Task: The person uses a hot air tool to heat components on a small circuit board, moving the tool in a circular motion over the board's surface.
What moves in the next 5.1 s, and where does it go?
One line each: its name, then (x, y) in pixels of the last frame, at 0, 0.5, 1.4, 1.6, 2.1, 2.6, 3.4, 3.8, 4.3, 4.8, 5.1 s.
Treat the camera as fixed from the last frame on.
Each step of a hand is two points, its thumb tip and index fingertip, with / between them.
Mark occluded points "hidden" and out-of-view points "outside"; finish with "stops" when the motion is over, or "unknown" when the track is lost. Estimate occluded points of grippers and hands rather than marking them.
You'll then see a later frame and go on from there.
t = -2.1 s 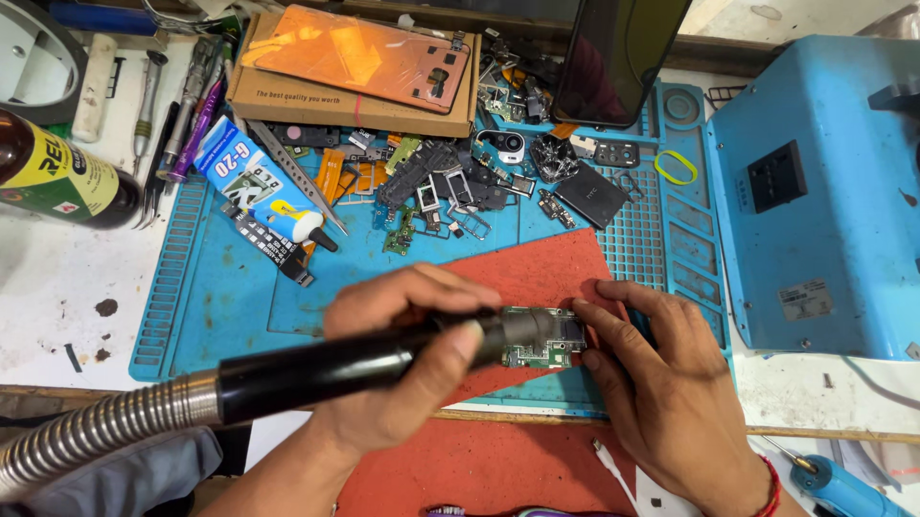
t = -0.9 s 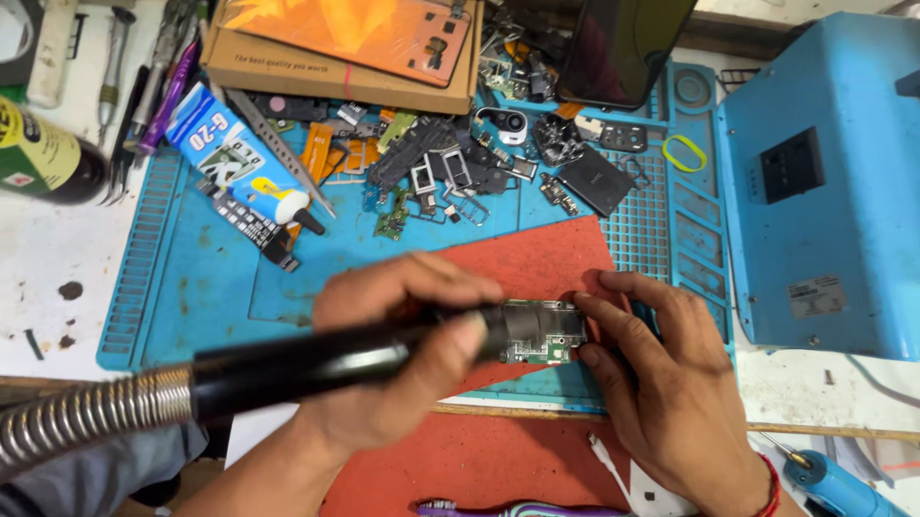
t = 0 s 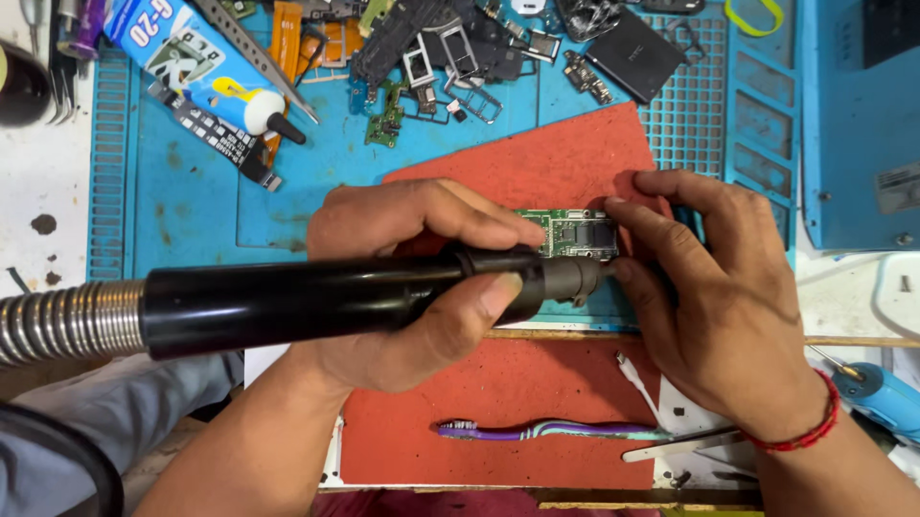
black hot air gun with metal hose: (328, 299) (316, 290) (319, 290) (302, 267) (284, 264) (299, 267) (320, 298) (302, 251) (320, 268) (307, 270) (295, 272)
left hand: (497, 265)/(492, 222) (502, 255)/(489, 231) (489, 253)/(481, 232) (476, 242)/(473, 226) (459, 232)/(463, 223) (462, 226)/(472, 205) (488, 261)/(481, 236) (450, 205)/(457, 185) (475, 234)/(480, 204) (456, 223)/(463, 194) (461, 239)/(472, 218)
right hand: (621, 264)/(614, 203) (621, 266)/(618, 204) (622, 266)/(619, 206) (623, 266)/(618, 205) (623, 259)/(615, 200) (621, 260)/(611, 198) (623, 257)/(613, 195) (622, 261)/(610, 195) (622, 261)/(609, 193) (627, 268)/(617, 204) (711, 285)/(713, 241)

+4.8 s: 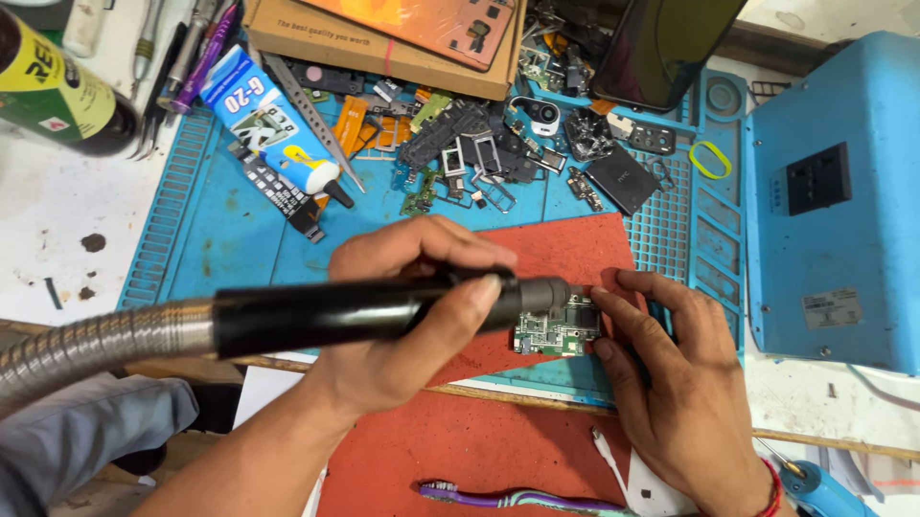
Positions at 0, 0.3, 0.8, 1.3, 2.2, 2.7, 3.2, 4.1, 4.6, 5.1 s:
black hot air gun with metal hose: (362, 310) (354, 310) (373, 333) (359, 346) (392, 322) (367, 317) (369, 304) (378, 339) (372, 329) (371, 332)
left hand: (485, 290)/(489, 269) (487, 303)/(494, 288) (488, 324)/(485, 299) (484, 351)/(484, 317) (518, 315)/(512, 294) (501, 316)/(493, 306) (496, 295)/(486, 287) (512, 353)/(506, 324) (497, 307)/(493, 294) (506, 312)/(502, 295)
right hand: (603, 346)/(599, 293) (668, 367)/(671, 332) (655, 434)/(665, 404) (621, 349)/(612, 300) (602, 354)/(611, 295) (602, 355)/(608, 299) (603, 356)/(610, 300) (607, 353)/(608, 297) (608, 352)/(610, 296) (614, 345)/(607, 288)

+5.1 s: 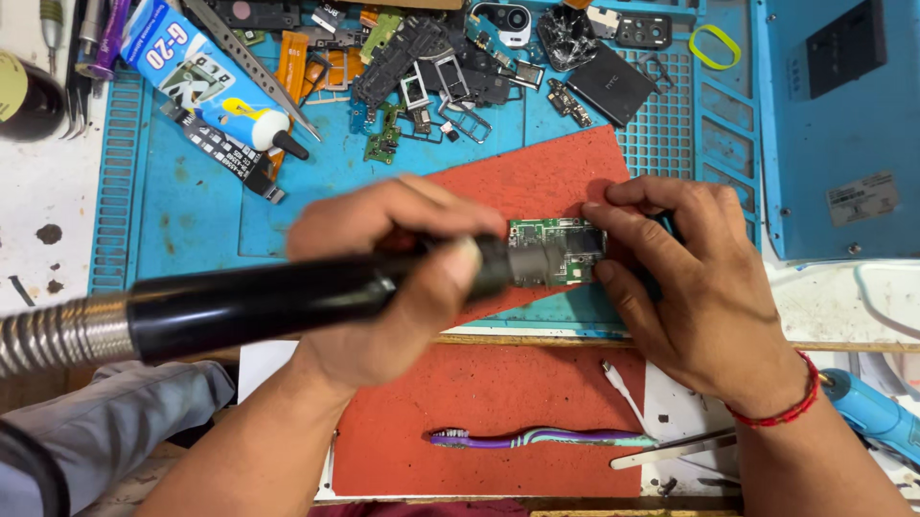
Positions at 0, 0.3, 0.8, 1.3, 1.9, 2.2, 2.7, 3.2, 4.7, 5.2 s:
black hot air gun with metal hose: (313, 292) (302, 283) (309, 280) (319, 314) (349, 300) (356, 315) (356, 327) (355, 303) stops
left hand: (462, 248)/(461, 230) (455, 235)/(450, 231) (459, 247)/(458, 237) (461, 279)/(458, 250) (452, 258)/(454, 230) (477, 300)/(482, 264) (470, 307)/(472, 272) (460, 264)/(462, 232) (481, 298)/(476, 261) (473, 278)/(466, 247)
right hand: (608, 268)/(592, 207) (608, 275)/(603, 197) (586, 288)/(590, 205) (599, 289)/(603, 209) (610, 287)/(614, 211) (617, 293)/(617, 211) (609, 297)/(611, 215) (601, 288)/(606, 209) (604, 274)/(602, 209) (605, 270)/(599, 208)

